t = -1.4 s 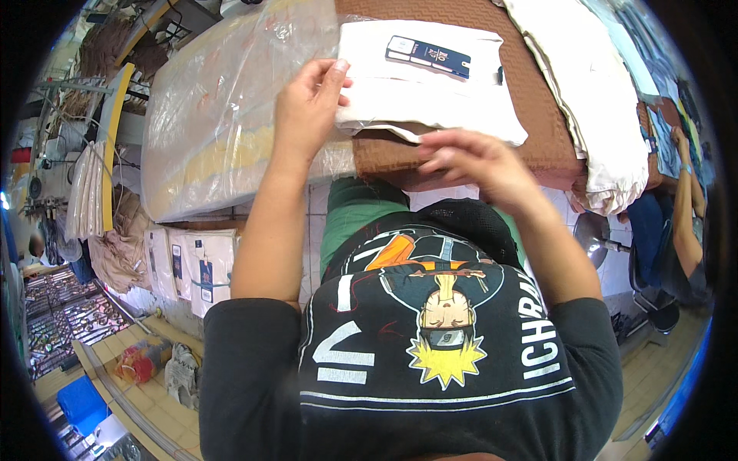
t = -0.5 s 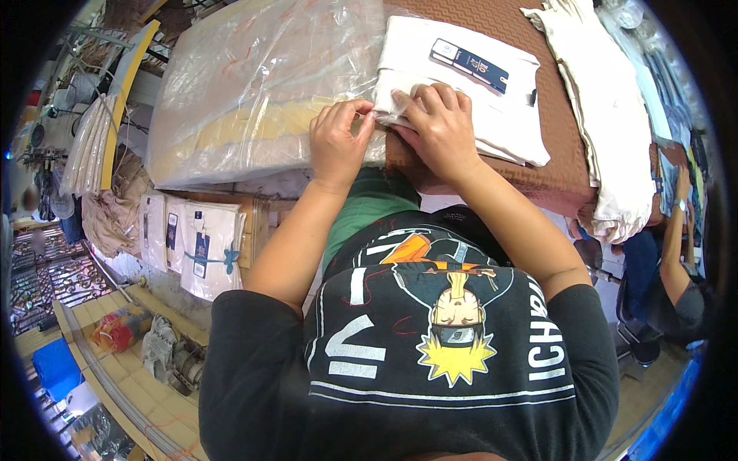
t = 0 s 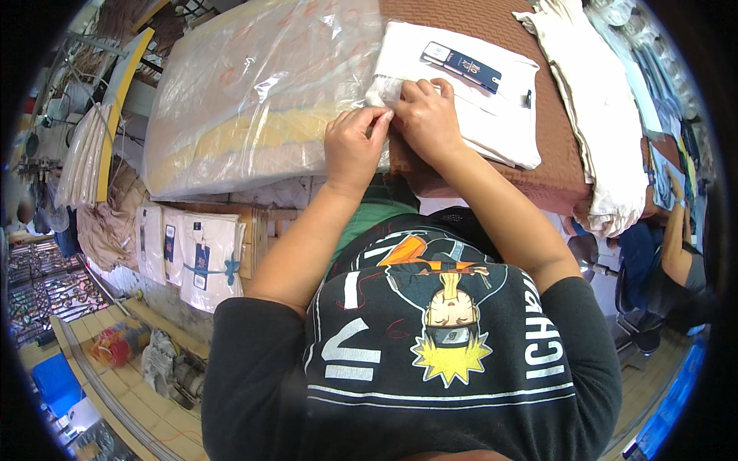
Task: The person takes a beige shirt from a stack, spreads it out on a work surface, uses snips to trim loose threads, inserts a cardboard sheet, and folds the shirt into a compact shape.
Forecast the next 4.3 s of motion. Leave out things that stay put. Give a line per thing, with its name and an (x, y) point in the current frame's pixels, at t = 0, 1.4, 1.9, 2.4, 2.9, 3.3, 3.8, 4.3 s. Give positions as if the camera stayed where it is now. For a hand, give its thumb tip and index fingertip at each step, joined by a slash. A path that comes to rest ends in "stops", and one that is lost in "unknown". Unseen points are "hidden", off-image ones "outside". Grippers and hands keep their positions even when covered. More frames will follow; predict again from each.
folded beige shirt with navy tag: (455, 92) (452, 95) (448, 95) (446, 99) (439, 99) (436, 101) (434, 98) (400, 79)
clear plastic bag: (283, 83) (312, 63) (320, 62) (323, 62) (321, 64) (316, 63) (335, 77) (338, 59)
left hand: (388, 118)/(383, 117) (427, 58)/(413, 38) (425, 71)/(416, 56) (427, 35)/(423, 36) (428, 44)/(420, 44) (416, 27)/(410, 29) (447, 49)/(443, 44) (447, 62)/(448, 58)
right hand: (396, 115)/(400, 109) (515, 91)/(511, 96) (507, 102)/(506, 108) (498, 108)/(493, 103) (462, 54)/(469, 55) (447, 54)/(458, 59) (500, 125)/(496, 126) (443, 119)/(443, 113)

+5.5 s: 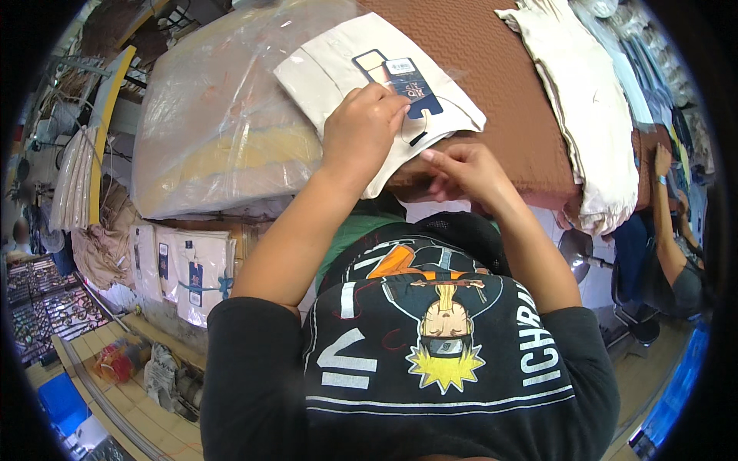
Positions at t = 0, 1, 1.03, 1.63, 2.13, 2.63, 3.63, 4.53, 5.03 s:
folded beige shirt with navy tag: (378, 95) (375, 91) (374, 89) (342, 60) (319, 48) (320, 51) (338, 66) (336, 74) (339, 62)
clear plastic bag: (329, 69) (344, 65) (346, 64) (330, 54) (312, 49) (319, 57) (363, 92) (354, 95) (357, 79)
left hand: (404, 109)/(403, 101) (406, 111)/(408, 100) (405, 110)/(409, 99) (391, 110)/(401, 95) (384, 106)/(394, 86) (391, 119)/(401, 99) (412, 128)/(397, 90) (328, 174)/(325, 142) (283, 114)/(312, 119)
right hand: (427, 144)/(432, 163) (413, 138)/(403, 150) (409, 135)/(400, 146) (378, 103)/(371, 104) (343, 73)/(349, 84) (342, 77)/(339, 86) (452, 101)/(452, 94) (439, 114)/(437, 86) (320, 145)/(323, 116)

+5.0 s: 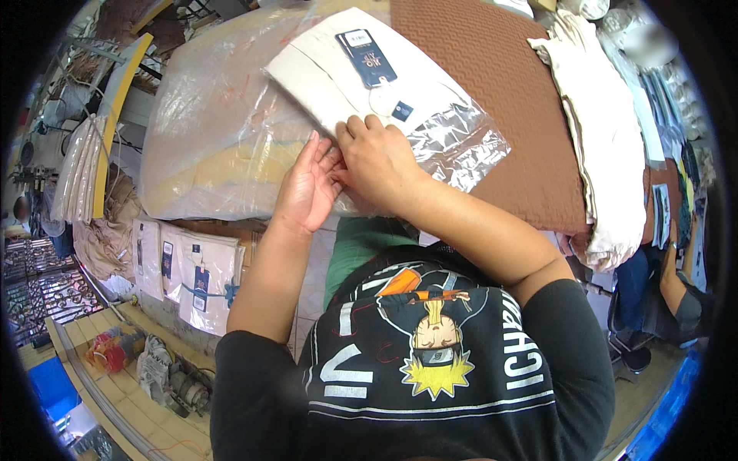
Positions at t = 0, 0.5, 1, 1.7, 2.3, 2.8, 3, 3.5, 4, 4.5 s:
folded beige shirt with navy tag: (369, 78) (360, 86) (496, 29) (505, 97) stops
clear plastic bag: (386, 99) (373, 103) (480, 83) (486, 128) (486, 128) (486, 128) (486, 128) (496, 128) (496, 135) (498, 129)
left hand: (310, 132)/(337, 137) (331, 111)/(357, 106) (477, 54)/(453, 6) (477, 173)/(481, 150) (481, 67)/(472, 38) (481, 67)/(466, 39) (415, 82)/(420, 53) (432, 166)/(447, 135) (432, 212)/(449, 184) (414, 178)/(447, 157)
right hand: (345, 167)/(350, 137) (351, 150)/(351, 128) (555, 106)/(548, 76) (556, 208)/(556, 192) (482, 62)/(497, 40) (496, 59)/(514, 51) (557, 126)/(560, 113) (546, 192)/(558, 165) (544, 195)/(544, 181) (555, 187)/(554, 176)

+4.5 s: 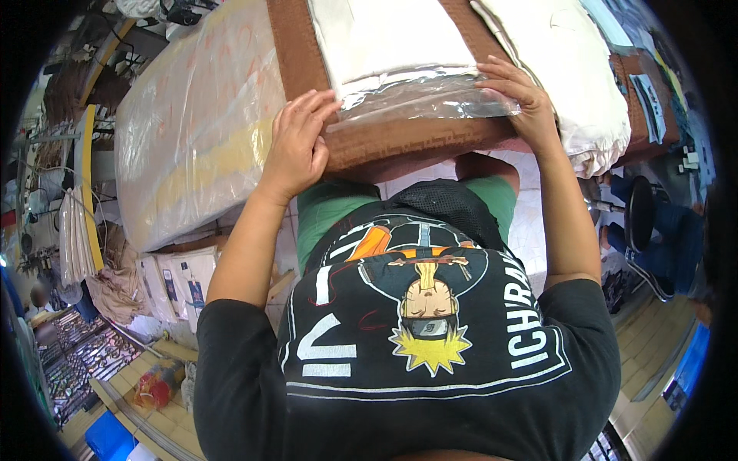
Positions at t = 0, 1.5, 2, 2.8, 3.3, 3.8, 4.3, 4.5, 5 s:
clear plastic bag: (394, 55) (399, 33) (385, 37) (385, 37) (391, 48) (391, 44) (389, 43) (388, 48) (391, 53)
left hand: (317, 136)/(338, 103) (314, 104)/(331, 95) outside (325, 120)/(339, 79) (327, 128)/(333, 96) (326, 101)/(334, 88) (323, 109)/(325, 71) (326, 92)/(335, 61) (329, 84)/(339, 72)
right hand: (487, 93)/(481, 80) (478, 116)/(474, 105) outside (479, 110)/(475, 74) (482, 115)/(484, 96) (473, 99)/(473, 58) (476, 81)/(469, 67) (477, 82)/(468, 66) (473, 77)/(464, 69)

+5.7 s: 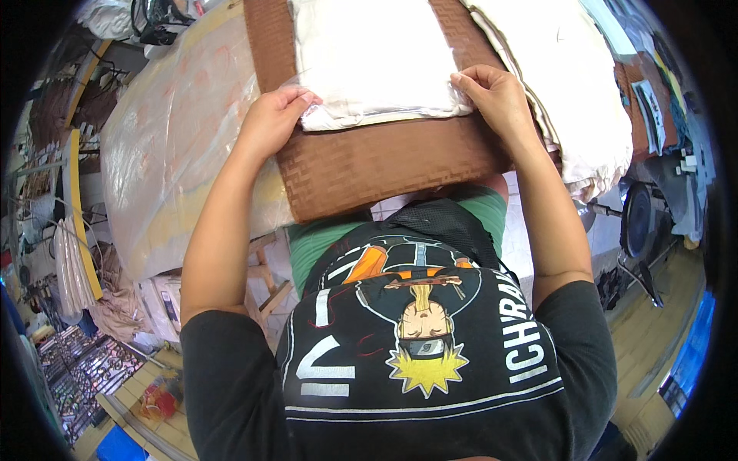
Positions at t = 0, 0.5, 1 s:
left hand: (309, 97)/(316, 102) (312, 82)/(316, 83) (304, 66)/(312, 71)
right hand: (457, 77)/(462, 79) (447, 46)/(444, 52) (449, 41)/(448, 50)

